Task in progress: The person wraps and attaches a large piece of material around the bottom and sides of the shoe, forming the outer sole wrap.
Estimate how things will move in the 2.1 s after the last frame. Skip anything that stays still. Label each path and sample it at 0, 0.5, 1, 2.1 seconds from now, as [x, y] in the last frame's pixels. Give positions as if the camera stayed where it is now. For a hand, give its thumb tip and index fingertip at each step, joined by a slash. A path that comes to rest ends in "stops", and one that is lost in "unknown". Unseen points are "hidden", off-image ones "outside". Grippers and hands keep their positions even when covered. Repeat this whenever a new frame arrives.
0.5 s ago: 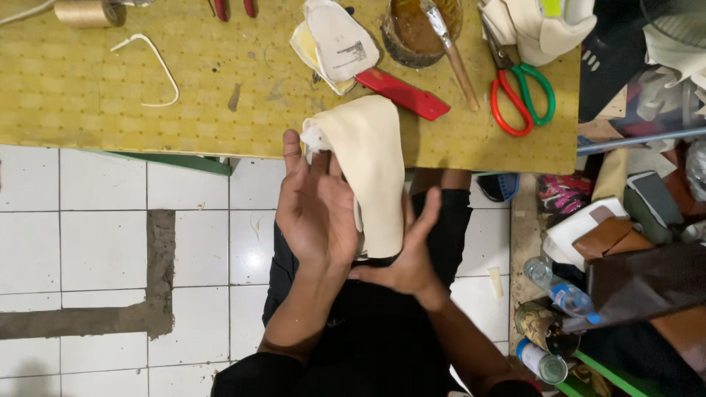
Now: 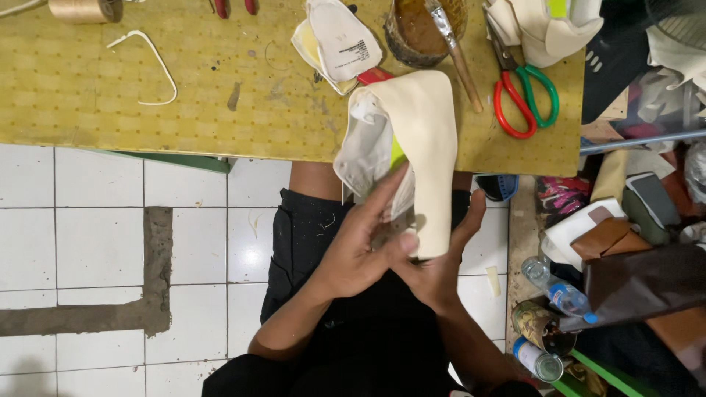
white shoe on a last: [377, 160] [384, 198] [381, 194] [394, 206]
wide cream sole wrap strip: [430, 149] [427, 177] [426, 183] [429, 195]
left hand: [413, 243]/[405, 167] [384, 197]/[404, 161] [395, 193]/[418, 167] [351, 195]/[428, 172]
right hand: [393, 252]/[482, 205] [445, 229]/[472, 198] [436, 260]/[432, 233] [422, 307]/[415, 175]

